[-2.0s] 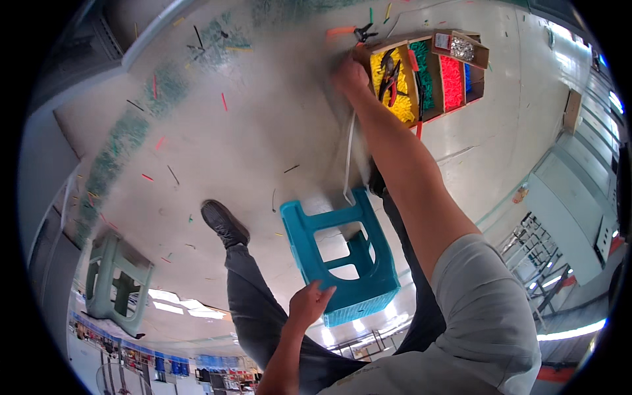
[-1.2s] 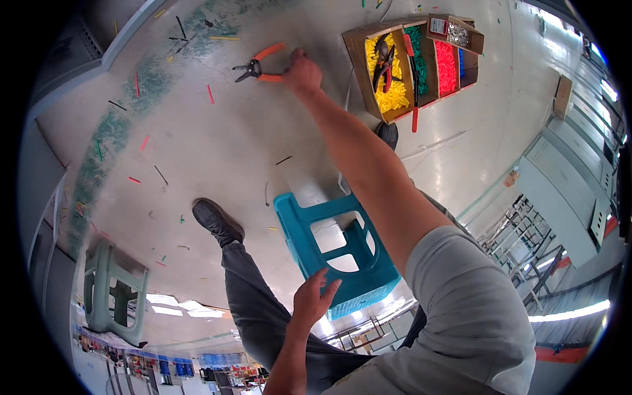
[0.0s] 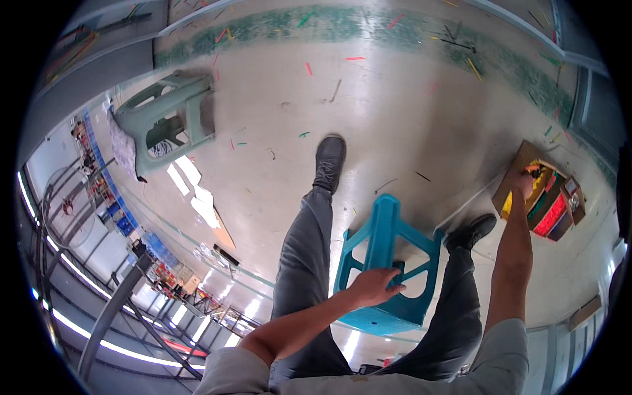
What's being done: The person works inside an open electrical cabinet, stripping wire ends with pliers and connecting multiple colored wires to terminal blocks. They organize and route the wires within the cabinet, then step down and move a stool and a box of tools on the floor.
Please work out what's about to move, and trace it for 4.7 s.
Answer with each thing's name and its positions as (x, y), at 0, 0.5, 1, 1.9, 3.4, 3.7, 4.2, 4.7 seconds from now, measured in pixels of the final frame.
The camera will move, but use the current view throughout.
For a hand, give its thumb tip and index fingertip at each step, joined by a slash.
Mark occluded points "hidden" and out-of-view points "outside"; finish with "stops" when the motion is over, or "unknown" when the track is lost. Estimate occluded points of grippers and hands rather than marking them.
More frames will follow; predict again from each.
orange-handled wire stripper: (534, 173) (269, 60) stops
divided cardboard box of colored sleeves: (539, 194) (467, 151) (270, 88) (317, 38) stops
green stool with floral cushion: (161, 123) (161, 123) (161, 123) (161, 123) (157, 139) (169, 140) (163, 146) hidden
left hand: (402, 289)/(398, 271) (387, 289)/(389, 269) (325, 237)/(327, 226) (244, 346)/(247, 344) (147, 151)/(149, 151) (159, 159)/(165, 158) (133, 164)/(130, 150) (118, 104)/(117, 96)
right hand: (517, 169)/(522, 174) (427, 119)/(434, 118) (289, 160)/(301, 150) (130, 148)/(128, 129) (135, 138)/(132, 116) (146, 141)/(145, 115) (154, 153)/(162, 129) (180, 118)/(190, 110)

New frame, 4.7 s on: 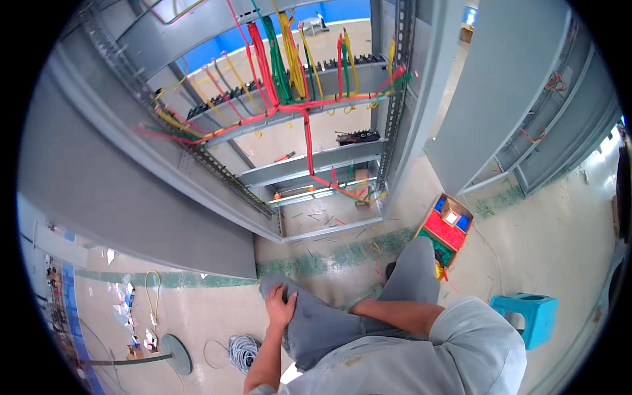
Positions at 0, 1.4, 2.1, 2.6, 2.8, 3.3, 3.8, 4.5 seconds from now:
handful of yellow wire sleeves: hidden hidden hidden (428, 272) (445, 255) (391, 271) (357, 261) (366, 248)
left hand: (295, 295)/(285, 287) (320, 258)/(317, 246) (319, 249)/(312, 240) (332, 239)/(328, 228) (353, 244)/(348, 231) (390, 249)/(404, 252) (352, 241)/(367, 241) (363, 224)/(373, 229)
right hand: (353, 316)/(353, 311) (419, 284)/(419, 283) (421, 275)/(422, 273) (427, 269)/(428, 269) (442, 252)/(442, 252) (394, 278)/(389, 265) (368, 259)/(367, 254) (388, 225)/(385, 217)

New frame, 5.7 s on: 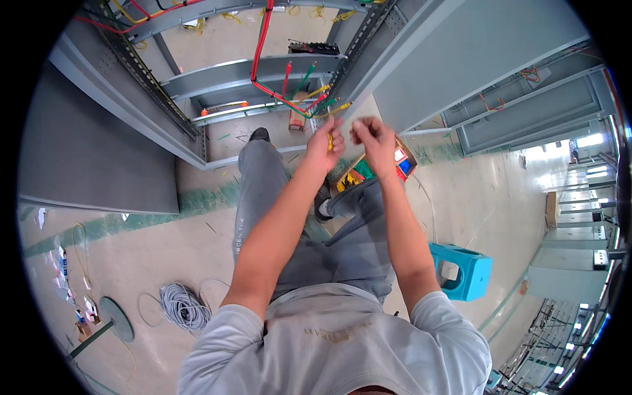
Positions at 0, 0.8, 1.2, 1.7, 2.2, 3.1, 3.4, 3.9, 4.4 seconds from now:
handful of yellow wire sleeves: (330, 142) (368, 165) (388, 178) (365, 221) hidden hidden hidden hidden hidden
small cardboard box of metal terminals: (401, 154) (401, 154) (401, 154) (401, 154) (401, 154) (402, 154) (395, 164) (396, 167) (393, 163)
left hand: (330, 116)/(340, 122) (371, 186)/(370, 173) (392, 200)/(396, 173) (278, 167)/(276, 153) (277, 162)/(273, 152) (295, 166)/(290, 152) (297, 161)/(293, 148) (303, 165)/(297, 156) (309, 185)/(305, 174)
right hand: (357, 123)/(355, 128) (357, 170)/(346, 163) (392, 163)/(382, 160) (368, 212)/(364, 212) (364, 205)/(365, 209) (395, 168)/(396, 166) (384, 177)/(384, 176) (392, 180)/(395, 177) (401, 207)/(405, 200)

